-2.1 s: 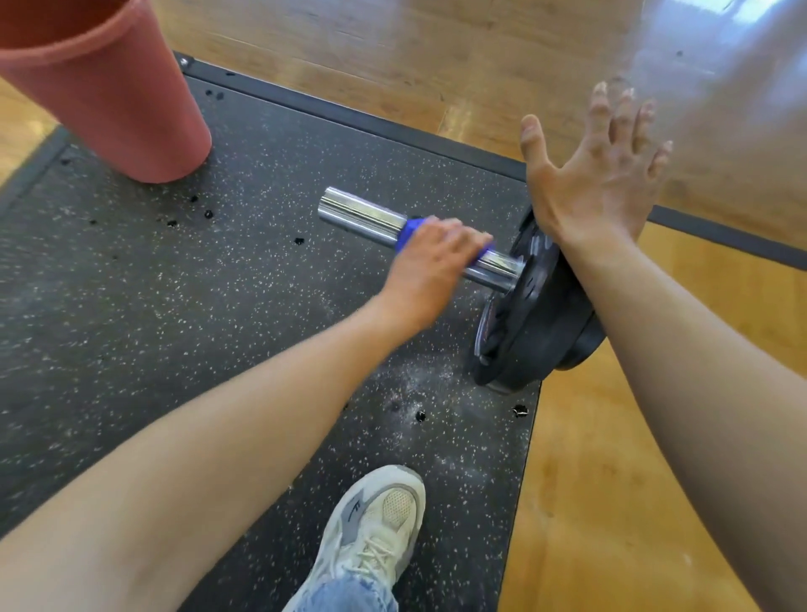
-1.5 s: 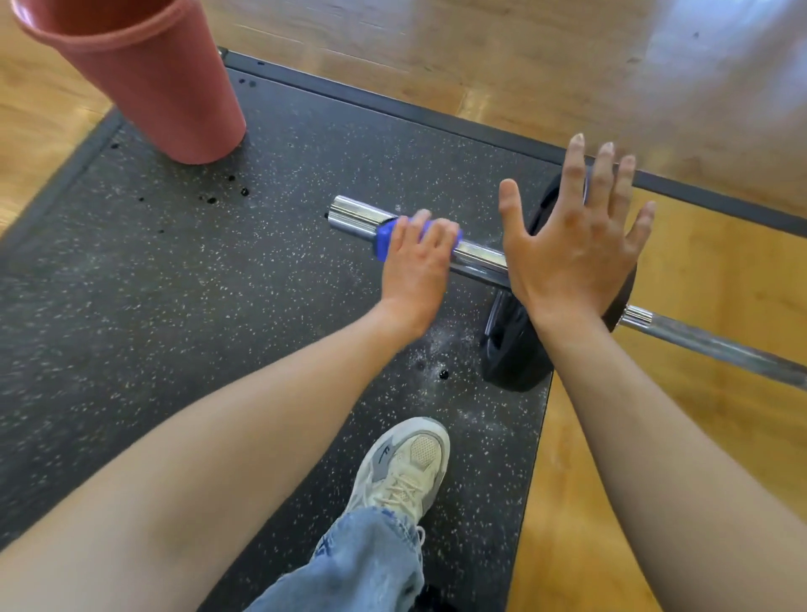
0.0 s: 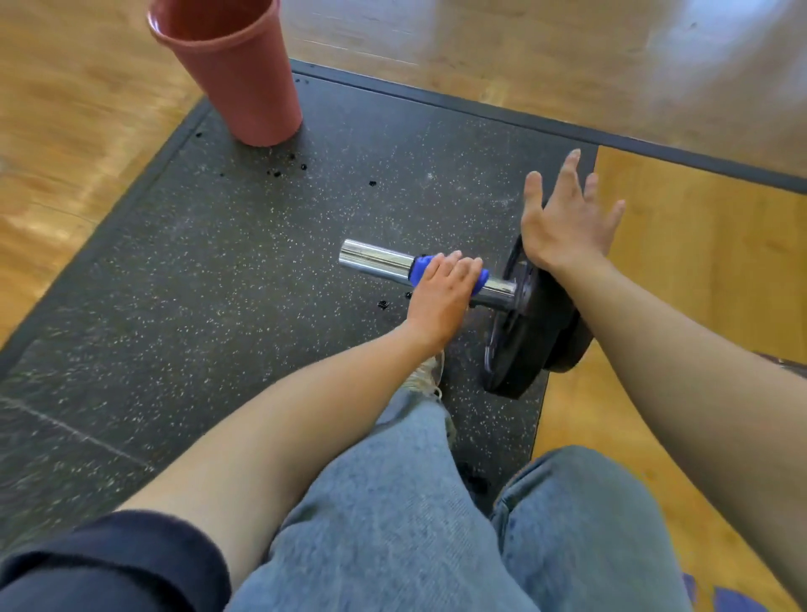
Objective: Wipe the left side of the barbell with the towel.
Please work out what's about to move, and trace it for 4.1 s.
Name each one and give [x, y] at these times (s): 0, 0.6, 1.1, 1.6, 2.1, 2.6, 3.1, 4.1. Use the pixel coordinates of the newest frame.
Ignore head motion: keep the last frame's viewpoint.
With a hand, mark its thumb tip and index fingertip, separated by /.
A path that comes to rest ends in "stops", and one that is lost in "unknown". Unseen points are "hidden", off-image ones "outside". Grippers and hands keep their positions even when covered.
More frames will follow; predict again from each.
blue towel: [444, 271] [438, 306] [409, 345] [384, 372] [383, 384] [383, 408] [396, 424] [443, 401]
long barbell with large black plates: [542, 307] [540, 330] [522, 377] [499, 410] [491, 429] [493, 461] [491, 467] [506, 436]
left hand: [456, 290]/[477, 256] [446, 340]/[466, 278] [411, 375]/[442, 328] [380, 400]/[416, 355] [393, 410]/[412, 360] [396, 431]/[407, 378] [410, 438]/[426, 388] [468, 424]/[484, 380]
right hand: [538, 177]/[575, 150] [521, 229]/[561, 195] [498, 348]/[539, 303] [500, 340]/[538, 295] [485, 375]/[532, 326] [500, 448]/[543, 403] [499, 460]/[546, 423] [499, 385]/[545, 340]

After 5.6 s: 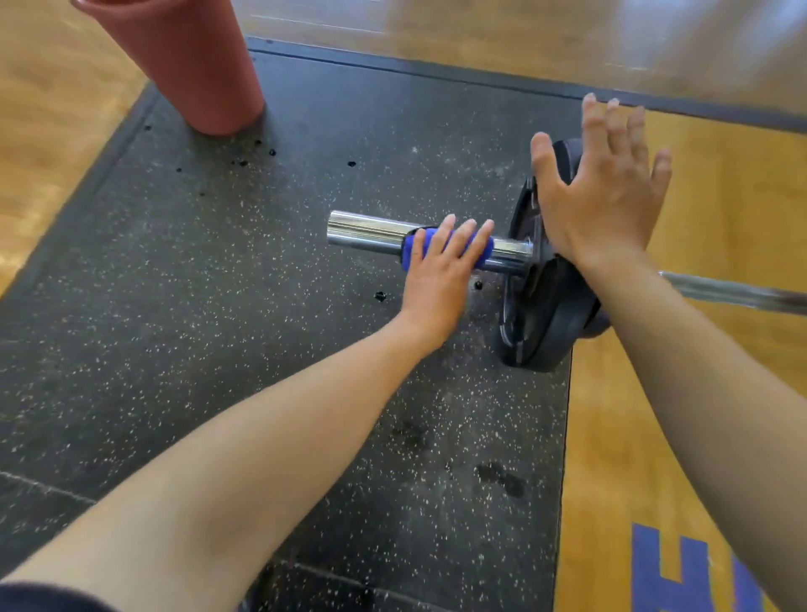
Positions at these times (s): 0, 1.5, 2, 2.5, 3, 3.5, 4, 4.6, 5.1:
blue towel: [445, 247] [367, 279] [355, 298] [332, 362] [327, 444] [361, 400] [375, 326] [382, 246] [375, 190]
long barbell with large black plates: [557, 265] [549, 323] [555, 330] [555, 398] [546, 485] [545, 420] [553, 337] [559, 254] [561, 206]
left hand: [447, 273]/[481, 216] [370, 305]/[408, 259] [358, 322]/[390, 273] [328, 390]/[362, 335] [318, 472]/[365, 416] [352, 424]/[397, 385] [359, 353]/[414, 312] [374, 270]/[408, 212] [364, 209]/[406, 160]
right hand: [544, 136]/[597, 94] [509, 291]/[539, 225] [454, 275]/[473, 259] [442, 351]/[480, 311] [443, 435]/[480, 390] [439, 368]/[473, 340] [448, 281]/[470, 257] [451, 201]/[475, 182] [460, 154]/[481, 138]

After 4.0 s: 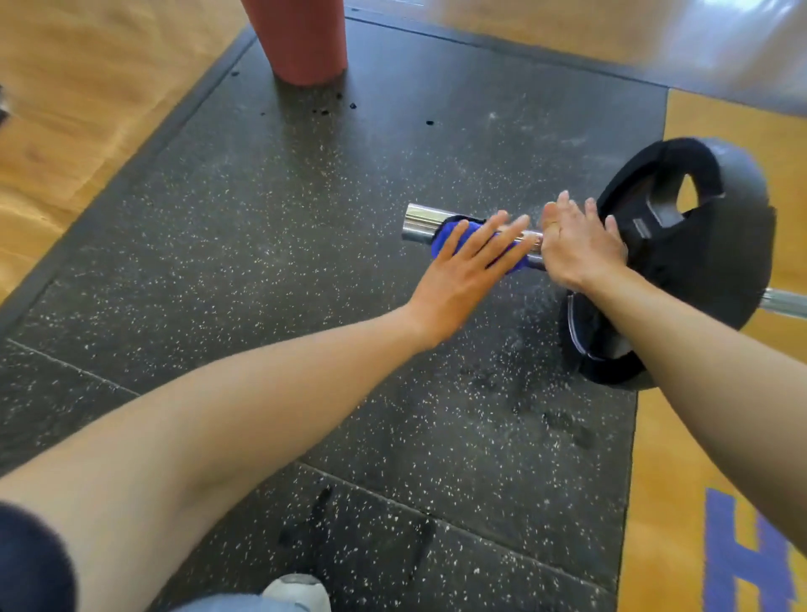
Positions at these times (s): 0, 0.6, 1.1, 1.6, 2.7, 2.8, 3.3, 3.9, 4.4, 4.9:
blue towel: [477, 244] [481, 177] [475, 127] [498, 103] [499, 94] [468, 91] [495, 110] [469, 140] [486, 198] [490, 245]
long barbell with large black plates: [666, 262] [666, 192] [667, 151] [673, 125] [674, 118] [671, 124] [673, 142] [670, 175] [664, 221] [667, 275]
left hand: [457, 270]/[517, 234] [467, 202]/[515, 142] [460, 147]/[512, 98] [487, 126]/[527, 70] [490, 113]/[534, 69] [459, 108]/[492, 63] [502, 135]/[533, 84] [466, 159]/[497, 103] [482, 220]/[527, 164] [484, 273]/[529, 214]
right hand: [550, 210]/[567, 196] [555, 139]/[573, 130] [564, 98]/[580, 91] [573, 69]/[590, 65] [581, 57]/[596, 54] [579, 60]/[597, 57] [575, 75]/[596, 66] [561, 113]/[580, 104] [551, 164]/[567, 146] [586, 194]/[600, 177]

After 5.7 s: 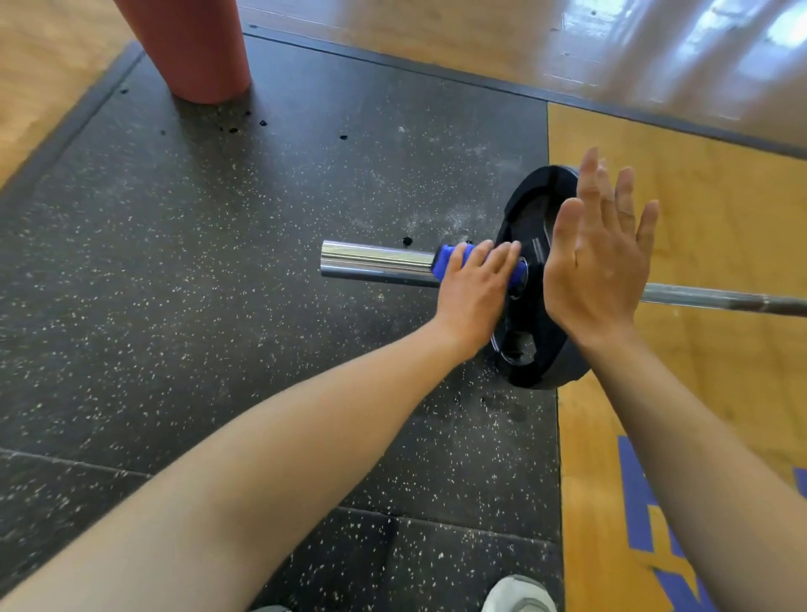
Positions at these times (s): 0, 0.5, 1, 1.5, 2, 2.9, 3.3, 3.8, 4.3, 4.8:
blue towel: [477, 264] [482, 267] [477, 265] [349, 254] [363, 214] [480, 162] [393, 138] [481, 162] [370, 147] outside
long barbell with large black plates: [555, 278] [553, 281] [551, 277] [545, 272] [538, 238] [544, 184] [539, 177] [537, 187] [533, 187] [526, 176]
left hand: [485, 294]/[511, 232] [502, 286]/[519, 239] [488, 286]/[512, 242] [343, 271]/[375, 229] [356, 241]/[395, 192] [496, 186]/[510, 142] [389, 163]/[413, 124] [498, 182]/[508, 146] [368, 174]/[395, 110] outside
right hand: [573, 201]/[600, 150] [577, 209]/[602, 157] [565, 200]/[592, 158] [557, 190]/[577, 161] [545, 147]/[580, 93] [549, 37]/[575, 17] [547, 21]/[568, 20] [541, 49]/[572, 40] [529, 81]/[561, 66] outside

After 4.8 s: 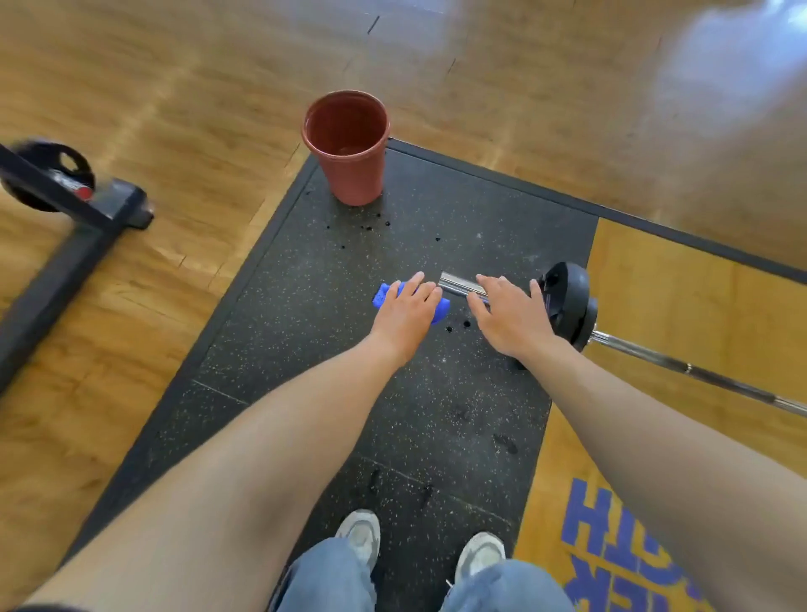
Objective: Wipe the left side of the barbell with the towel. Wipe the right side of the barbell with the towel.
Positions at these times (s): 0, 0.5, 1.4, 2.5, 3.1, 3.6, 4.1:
blue towel: [411, 302] [308, 262] outside outside outside outside outside
left hand: [410, 324]/[434, 281] [331, 329]/[335, 192] outside outside outside outside outside
right hand: [474, 292]/[482, 274] [392, 199]/[416, 172] outside outside outside outside outside

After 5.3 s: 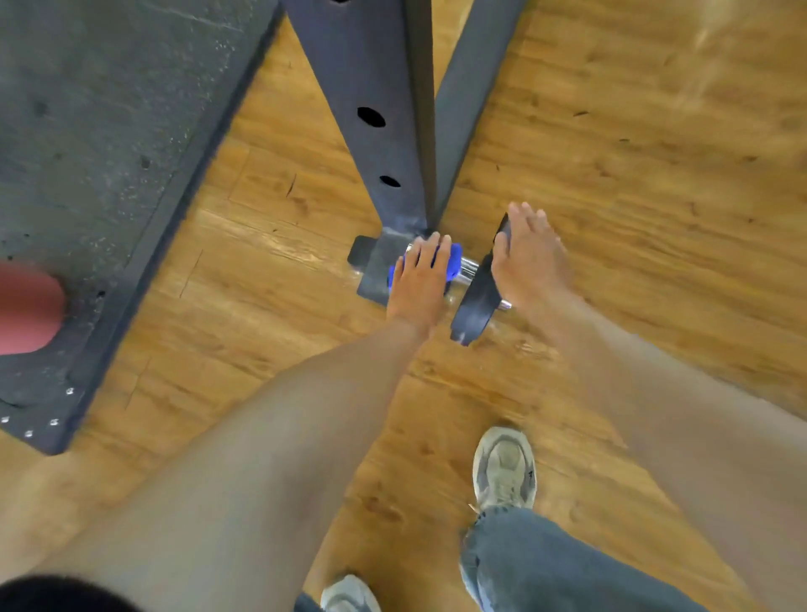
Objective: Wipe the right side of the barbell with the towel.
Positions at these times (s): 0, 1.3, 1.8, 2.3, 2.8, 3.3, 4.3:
blue towel: [425, 266] [428, 281] [417, 296] [405, 304] [407, 304] [385, 348] [372, 411]
short barbell with small black plates: [484, 283] [470, 318] [465, 327] [455, 345] [459, 347] [445, 393] [428, 456]
left hand: [428, 284]/[441, 232] [445, 306]/[464, 278] [413, 317]/[441, 286] [408, 321]/[428, 296] [410, 323]/[432, 294] [401, 365]/[412, 327] [389, 428]/[401, 397]
right hand: [504, 234]/[516, 206] [470, 246]/[481, 217] [460, 234]/[480, 214] [437, 263]/[454, 241] [446, 261]/[465, 238] [446, 318]/[463, 279] [430, 408]/[442, 367]

